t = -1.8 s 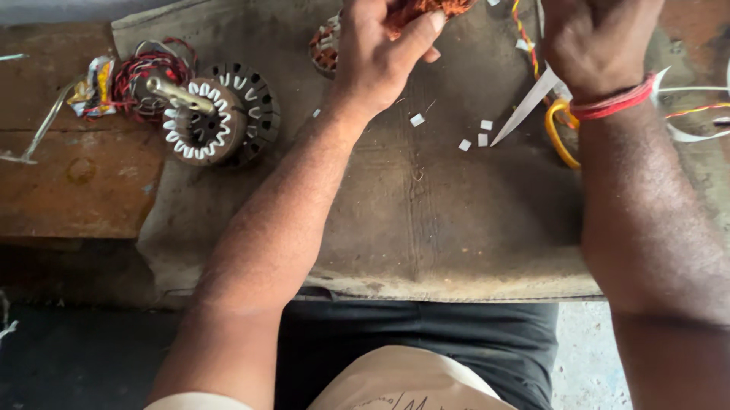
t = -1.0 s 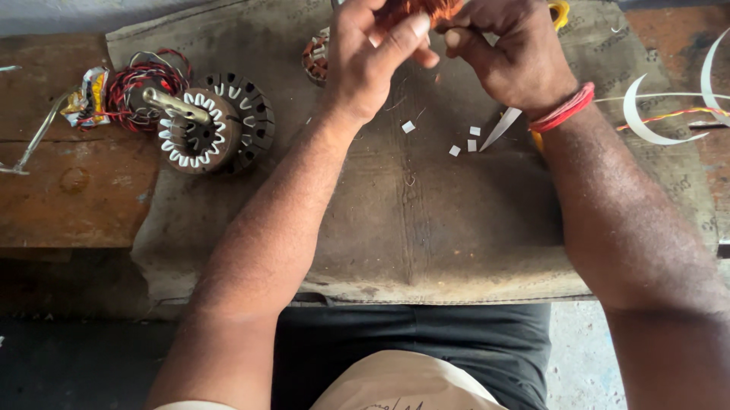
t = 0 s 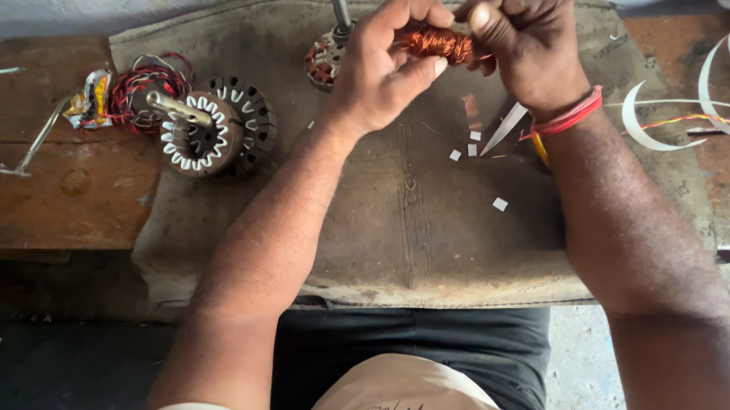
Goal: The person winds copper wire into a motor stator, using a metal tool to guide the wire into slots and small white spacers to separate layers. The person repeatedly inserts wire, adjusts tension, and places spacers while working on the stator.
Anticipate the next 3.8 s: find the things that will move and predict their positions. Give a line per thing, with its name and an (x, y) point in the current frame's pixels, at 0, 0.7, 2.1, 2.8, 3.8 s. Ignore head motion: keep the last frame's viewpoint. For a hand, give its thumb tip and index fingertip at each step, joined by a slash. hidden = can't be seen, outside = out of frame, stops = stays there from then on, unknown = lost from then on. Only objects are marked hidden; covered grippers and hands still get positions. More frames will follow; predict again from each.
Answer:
copper wire bundle: (436, 44) (401, 14) outside (399, 1) (398, 0)
left hand: (439, 62)/(441, 22) (420, 23)/outside (416, 10)/outside (418, 14)/outside (416, 12)/outside
right hand: (473, 13)/(468, 32) (448, 59)/(443, 57) (483, 6)/outside (453, 48)/(454, 35) (479, 89)/(462, 85)

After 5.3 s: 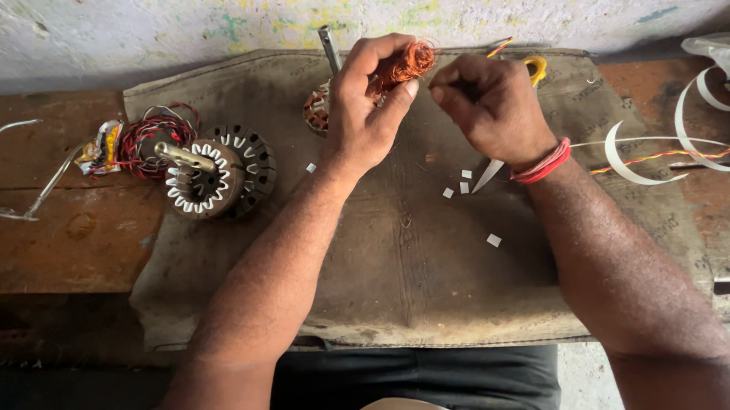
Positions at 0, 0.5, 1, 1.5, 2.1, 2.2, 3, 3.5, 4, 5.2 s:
copper wire bundle: (403, 67) (393, 59) (395, 59) (424, 105) (427, 94) (427, 87) (430, 124) (410, 88) (409, 87) (429, 114)
left hand: (412, 82)/(406, 40) (412, 73)/(394, 43) (404, 71)/(387, 43) (425, 116)/(430, 92) (406, 87)/(410, 72) (409, 84)/(411, 71) (430, 124)/(429, 110) (417, 88)/(405, 78) (417, 88)/(403, 76) (419, 98)/(431, 94)
right hand: (439, 91)/(441, 92) (431, 95)/(437, 86) (432, 91)/(441, 87) (451, 73)/(463, 81) (435, 107)/(428, 110) (431, 120)/(418, 115) (455, 96)/(453, 105) (448, 95)/(447, 93) (446, 100)/(444, 91) (436, 106)/(437, 104)

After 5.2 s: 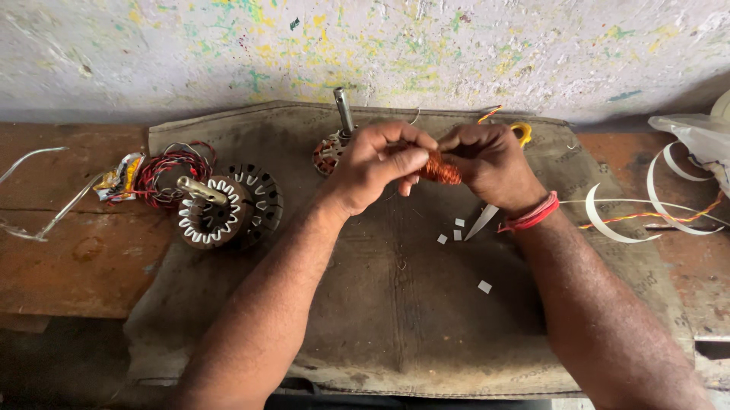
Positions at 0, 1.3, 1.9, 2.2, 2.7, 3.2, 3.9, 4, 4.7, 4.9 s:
copper wire bundle: (429, 166) (403, 144) (412, 160) (406, 155) (396, 143) (420, 138) (429, 159) (425, 155) (435, 151) (440, 149)
left hand: (421, 153)/(431, 150) (423, 144)/(409, 133) (423, 165)/(425, 153) (417, 164)/(420, 146) (409, 147)/(408, 129) (406, 135)/(402, 123) (427, 154)/(429, 139) (426, 153)/(427, 138) (415, 139)/(414, 122) (359, 99)/(347, 84)
right hand: (435, 160)/(436, 158) (440, 155)/(446, 157) (439, 157)/(446, 160) (434, 151)/(441, 154) (434, 147)/(441, 148) (423, 166)/(417, 155) (442, 152)/(434, 150) (444, 150)/(435, 148) (437, 174)/(435, 142) (443, 170)/(441, 141)

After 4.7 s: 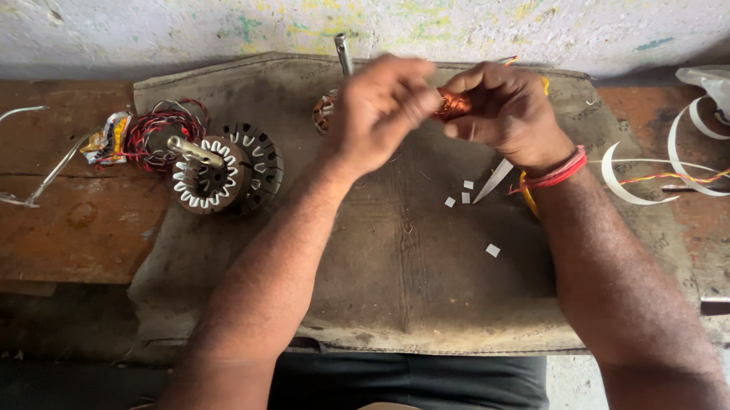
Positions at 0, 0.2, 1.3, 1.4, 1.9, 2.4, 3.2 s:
copper wire bundle: (449, 105) (455, 103) (437, 163) stops
left hand: (426, 92)/(425, 72) (363, 46)/(349, 29) (373, 69)/(345, 82) (377, 70)/(344, 86) (380, 72)/(343, 90) (378, 72)/(343, 95) (375, 72)/(343, 96)
right hand: (449, 132)/(447, 95) (455, 127)/(453, 95) (416, 145)/(421, 102) (410, 147)/(414, 106) (411, 140)/(415, 116) (405, 144)/(401, 119) (512, 164)/(533, 103)

